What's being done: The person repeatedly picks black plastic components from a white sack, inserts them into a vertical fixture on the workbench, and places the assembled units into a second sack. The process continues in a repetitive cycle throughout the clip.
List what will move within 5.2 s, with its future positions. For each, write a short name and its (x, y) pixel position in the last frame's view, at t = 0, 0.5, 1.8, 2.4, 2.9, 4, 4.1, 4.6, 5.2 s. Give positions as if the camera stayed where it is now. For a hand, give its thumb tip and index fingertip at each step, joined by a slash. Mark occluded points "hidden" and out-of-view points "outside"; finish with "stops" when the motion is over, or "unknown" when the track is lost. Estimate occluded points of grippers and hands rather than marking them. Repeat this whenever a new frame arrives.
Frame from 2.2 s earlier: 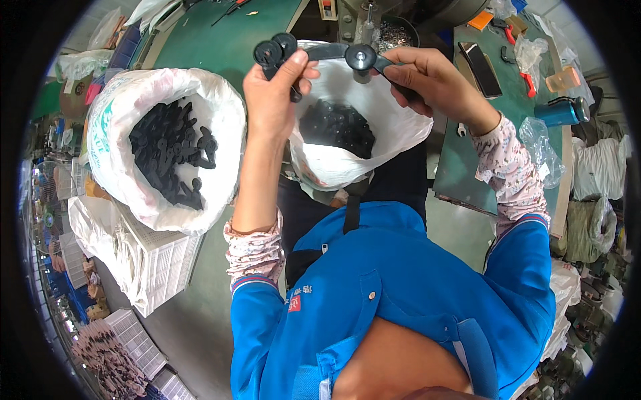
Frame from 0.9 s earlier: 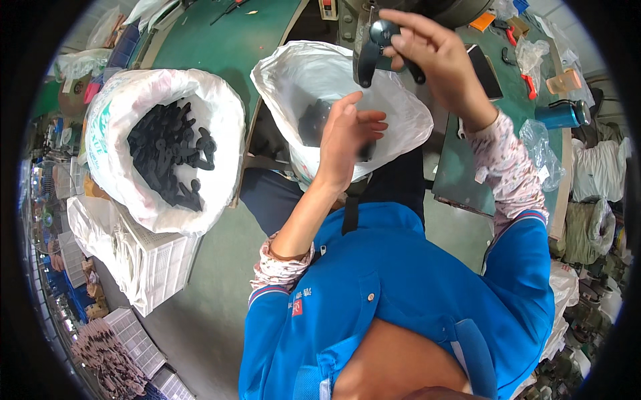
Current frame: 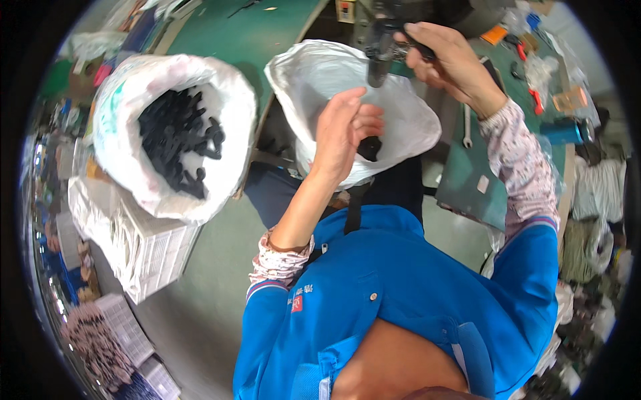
black plastic arm with round head: hidden (374, 138) hidden (373, 78) (389, 93) (382, 128) (384, 121) (402, 56) (404, 43)
small bunch of black plastic arms: hidden hidden (190, 155) (319, 147) (347, 139) (339, 114) (341, 115) (367, 141) (362, 140)
left hand: (354, 101)/(367, 93) (340, 138)/(350, 147) (194, 150)/(188, 141) (327, 133)/(334, 101) (359, 111)/(365, 97) (333, 89)/(336, 71) (334, 89)/(337, 71) (362, 100)/(364, 74) (363, 101)/(351, 78)
right hand: (411, 27)/(398, 39) (389, 136)/(387, 149) (384, 162)/(376, 153) (380, 81)/(361, 69) (404, 90)/(391, 75) (393, 129)/(381, 125) (394, 124)/(382, 120) (413, 56)/(401, 42) (384, 115)/(376, 110)

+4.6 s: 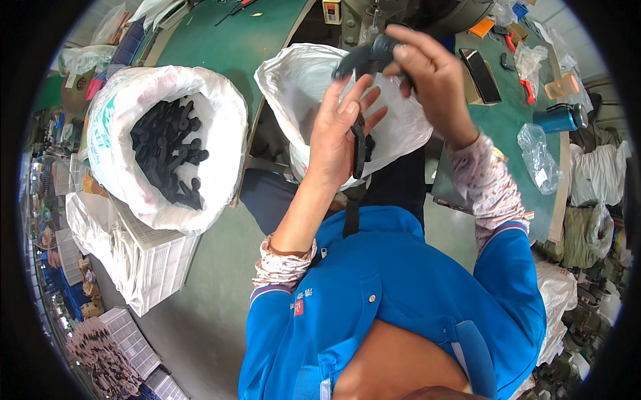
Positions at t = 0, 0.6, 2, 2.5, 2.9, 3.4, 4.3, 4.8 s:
handful of black plastic arms: hidden hidden (211, 149) (204, 156) (175, 150) (202, 186) (199, 173) (168, 163)
left hand: (351, 100)/(351, 73) (352, 100)/(339, 78) (211, 156)/(194, 142) (206, 157)/(199, 147) (182, 155)/(178, 147) (201, 198)/(195, 187) (202, 181)/(195, 168) (174, 154)/(166, 156)
right hand: (399, 52)/(387, 38) (374, 113)/(366, 108) (379, 153)/(374, 144) stops

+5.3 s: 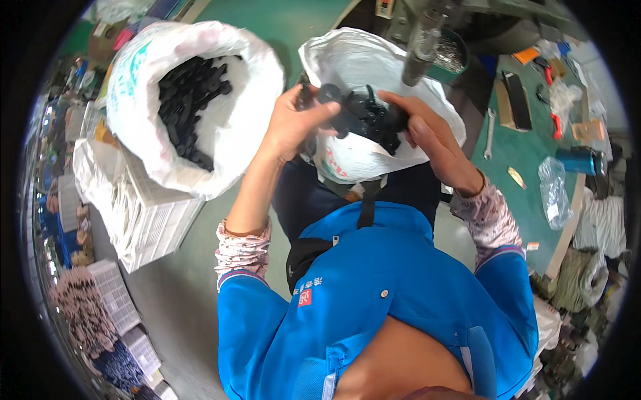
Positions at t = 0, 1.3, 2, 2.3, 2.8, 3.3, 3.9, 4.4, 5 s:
black plastic arm with round head: (398, 117) (437, 43) (437, 43) hidden hidden hidden hidden hidden hidden
handful of black plastic arms: (325, 105) (383, 117) (391, 120) (377, 129) (370, 106) (371, 119) (374, 116) (387, 143) (384, 142)
black plastic hinged arm pair: hidden hidden (414, 106) (446, 47) (431, 37) (426, 24) hidden hidden hidden
black plastic hinged arm pair: hidden hidden hidden hidden hidden (444, 100) (423, 111) (437, 22) (433, 38)
left hand: (334, 106)/(325, 95) (390, 101)/(387, 100) (410, 123)/(400, 104) (387, 109)/(385, 105) (359, 84)/(363, 82) (366, 91)/(369, 81) (390, 110)/(391, 92) (405, 134)/(412, 126) (401, 131)/(409, 124)
right hand: (404, 126)/(388, 101) (433, 93)/(430, 68) (423, 109)/(411, 95) (457, 57)/(446, 34) (444, 67)/(428, 56) (444, 103)/(442, 86) (433, 107)/(418, 101) (449, 18)/(438, 14) (461, 45)/(448, 38)

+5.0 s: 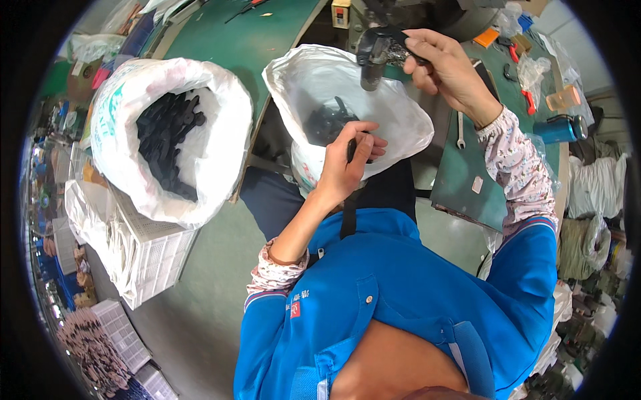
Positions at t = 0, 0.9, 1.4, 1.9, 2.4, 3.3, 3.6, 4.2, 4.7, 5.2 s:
black plastic arm with round head: hidden (353, 158) (358, 165) (353, 166) (350, 169) (356, 174) (355, 175) (348, 181) (358, 180) (358, 178)
left hand: (367, 137)/(374, 128) (223, 123)/(207, 104) (195, 114)/(182, 97) (185, 104)/(178, 91) (192, 114)/(195, 99) (161, 138)/(144, 150) (165, 142)/(142, 149) (198, 134)/(179, 128) (188, 129)/(159, 127) (174, 150)/(166, 162)
right hand: (410, 42)/(399, 37) (354, 182)/(354, 179) (356, 188)/(357, 185) (352, 187)/(353, 184) (349, 190)/(350, 187) (356, 195)/(355, 191) (353, 197)/(353, 191) (348, 202)/(348, 199) (356, 201)/(357, 198) (357, 200)/(358, 197)

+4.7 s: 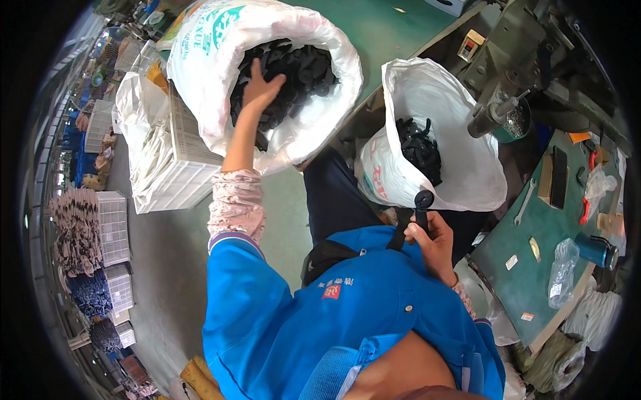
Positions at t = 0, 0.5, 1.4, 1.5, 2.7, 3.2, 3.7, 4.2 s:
black plastic arm with round head: (423, 207) (424, 205) (426, 209) (428, 208) (444, 206) (481, 213) (454, 151) (477, 154)
large handful of black plastic arms: hidden hidden hidden hidden hidden (264, 86) (391, 125) (424, 132)
left hand: (279, 78)/(249, 62) (253, 90)/(239, 97) (312, 67)/(274, 49) (317, 62)/(276, 48) (263, 52)/(261, 52) (252, 77)/(259, 69) (389, 130)/(397, 103) (420, 133)/(429, 112)
right hand: (413, 226)/(414, 222) (414, 225)/(415, 221) (414, 227)/(416, 222) (416, 226)/(418, 222) (424, 222)/(431, 216) (463, 218)/(471, 199) (467, 150)/(448, 130) (484, 159)/(482, 143)

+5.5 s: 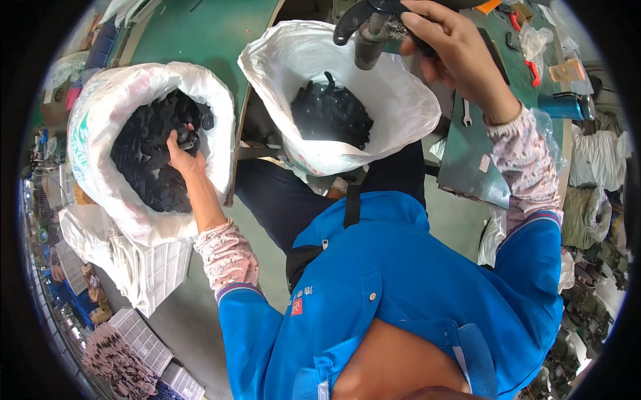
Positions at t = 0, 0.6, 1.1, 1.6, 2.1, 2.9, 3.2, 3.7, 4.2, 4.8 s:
black plastic arm with round head: (401, 14) (434, 13) hidden hidden hidden hidden hidden hidden hidden hidden
large handful of black plastic arms: (184, 140) (176, 146) (175, 147) (174, 151) (177, 149) (184, 146) (264, 118) (314, 97) (313, 93) (338, 115)
black plastic hinged arm pair: hidden hidden hidden hidden hidden (306, 97) (301, 88) (385, 54) outside (371, 5)
left hand: (170, 131)/(174, 127) (175, 133)/(159, 137) (176, 127)/(155, 133) (175, 134)/(165, 136) (179, 131)/(167, 133) (179, 142)/(185, 136) (283, 133)/(255, 91) (321, 102)/(326, 77) (324, 107)/(316, 67) (346, 139)/(349, 85)
right hand: outside outside/(405, 1) (321, 90)/(323, 99) (356, 154)/(350, 155) (352, 166)/(351, 164) (312, 98)/(297, 92) (311, 90)/(294, 67) (399, 54)/(385, 32) outside (379, 108)/(363, 75)

